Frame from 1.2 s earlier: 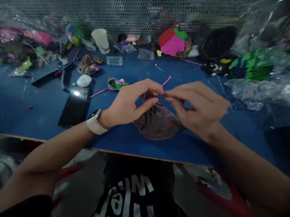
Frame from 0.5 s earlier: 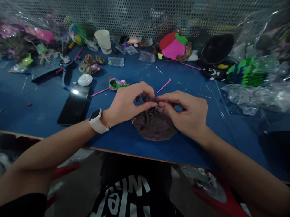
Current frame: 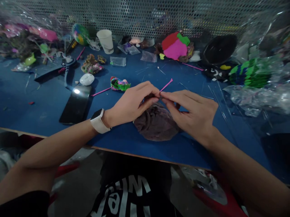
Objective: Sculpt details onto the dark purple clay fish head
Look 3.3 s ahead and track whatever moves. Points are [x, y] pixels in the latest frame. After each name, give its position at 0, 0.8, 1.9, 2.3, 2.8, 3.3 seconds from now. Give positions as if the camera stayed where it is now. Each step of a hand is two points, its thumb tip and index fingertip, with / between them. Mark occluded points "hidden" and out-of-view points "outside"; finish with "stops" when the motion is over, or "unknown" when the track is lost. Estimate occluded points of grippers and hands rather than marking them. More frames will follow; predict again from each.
small dark purple clay piece: [160, 96] [172, 93] [163, 98] [161, 104] [159, 102] [160, 101]
left hand: [156, 98]/[157, 99] [159, 100]/[155, 97] [142, 99]/[141, 99] [164, 109]/[161, 102] [163, 104]/[160, 100] [162, 102]/[159, 99]
right hand: [168, 97]/[157, 98] [175, 90]/[167, 91] [163, 98]/[160, 96] [160, 102]/[160, 103] [156, 103]/[161, 100] [156, 105]/[164, 99]

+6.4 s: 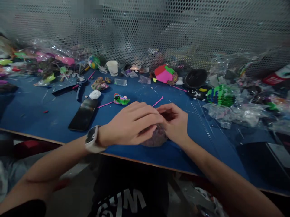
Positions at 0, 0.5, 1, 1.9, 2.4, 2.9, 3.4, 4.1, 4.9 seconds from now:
small dark purple clay piece: hidden hidden [152, 115] [152, 112] [153, 111] [153, 111] [154, 112] [153, 113] [150, 123]
right hand: [150, 114]/[156, 112] [148, 119]/[156, 112] [150, 115]/[156, 113] [148, 114]/[154, 113] [149, 112]/[153, 110] [148, 112]/[151, 113] [150, 112]/[153, 113] [149, 114]/[153, 111] [152, 123]/[150, 124]

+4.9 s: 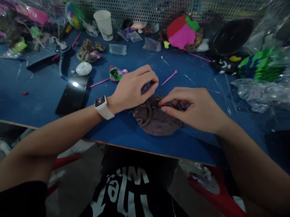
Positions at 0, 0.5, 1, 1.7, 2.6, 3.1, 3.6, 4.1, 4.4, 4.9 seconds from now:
small dark purple clay piece: [159, 107] [158, 111] [159, 113] [158, 115] hidden hidden hidden hidden hidden hidden
small dark purple clay piece: hidden hidden hidden hidden hidden [163, 94] [164, 94] [166, 93] [167, 93] [174, 81]
right hand: [161, 107]/[159, 108] [161, 110]/[157, 113] [164, 114]/[158, 116] [166, 114]/[159, 116] [163, 112]/[159, 115] [166, 96]/[156, 94] [228, 52]/[224, 56] [165, 94]/[159, 90] [168, 92]/[163, 93] [178, 82]/[172, 80]

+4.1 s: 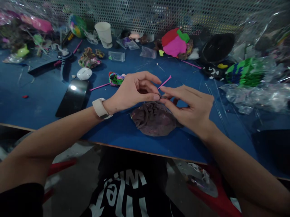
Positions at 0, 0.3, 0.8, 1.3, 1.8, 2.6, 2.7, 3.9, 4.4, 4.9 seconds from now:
small dark purple clay piece: [161, 96] [162, 96] [168, 85] [160, 95] [157, 98] [157, 94] [158, 98] [160, 97] stops
left hand: [165, 99]/[160, 84] [168, 99]/[164, 90] [146, 88]/[154, 83] [144, 93]/[146, 91] [149, 90]/[147, 93] [143, 95]/[145, 97] [143, 93]/[146, 94] [159, 101]/[165, 93] [159, 101]/[163, 96] [158, 99]/[162, 96]
right hand: [160, 97]/[154, 93] [163, 95]/[159, 97] [172, 86]/[167, 85] [161, 95]/[159, 97] [160, 97]/[154, 97] [161, 97]/[155, 92] [157, 99]/[155, 97] [156, 100]/[161, 83] [157, 101]/[162, 83] [157, 100]/[165, 84]

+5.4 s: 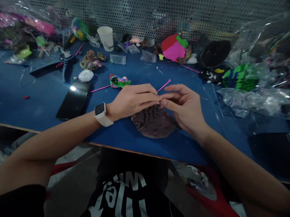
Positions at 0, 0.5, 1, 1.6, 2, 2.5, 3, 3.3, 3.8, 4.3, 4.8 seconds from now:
small dark purple clay piece: [161, 100] [162, 100] [162, 98] [162, 100] [162, 95] [158, 102] [153, 114] [152, 117] [152, 118] [151, 120] [150, 117]
left hand: [158, 102]/[162, 100] [157, 102]/[164, 97] [156, 100]/[163, 96] [157, 100]/[163, 97] [156, 98]/[162, 92] [149, 89]/[156, 85] [147, 90]/[154, 87] [148, 91]/[154, 88] [149, 92]/[155, 89] [149, 93]/[156, 91] [149, 94]/[155, 91]
right hand: [158, 102]/[164, 90] [158, 102]/[166, 92] [159, 101]/[165, 95] [156, 104]/[163, 101] [161, 96]/[160, 91] [160, 102]/[156, 102] [156, 113]/[153, 115] [155, 115]/[151, 118] [154, 117]/[152, 121] [153, 118]/[151, 122] [153, 118]/[150, 120]

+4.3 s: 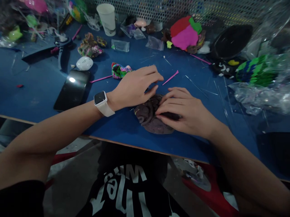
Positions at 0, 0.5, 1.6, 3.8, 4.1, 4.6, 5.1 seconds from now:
small dark purple clay piece: [155, 115] [155, 111] [157, 104] hidden hidden hidden hidden
left hand: [155, 85]/[162, 83] [154, 86]/[161, 83] [147, 87]/[149, 88] unknown
right hand: [158, 113]/[155, 117] [158, 113]/[154, 115] [159, 104]/[156, 104] [167, 93]/[165, 94] [159, 97]/[163, 96] [160, 94]/[161, 94] [158, 95]/[159, 95]

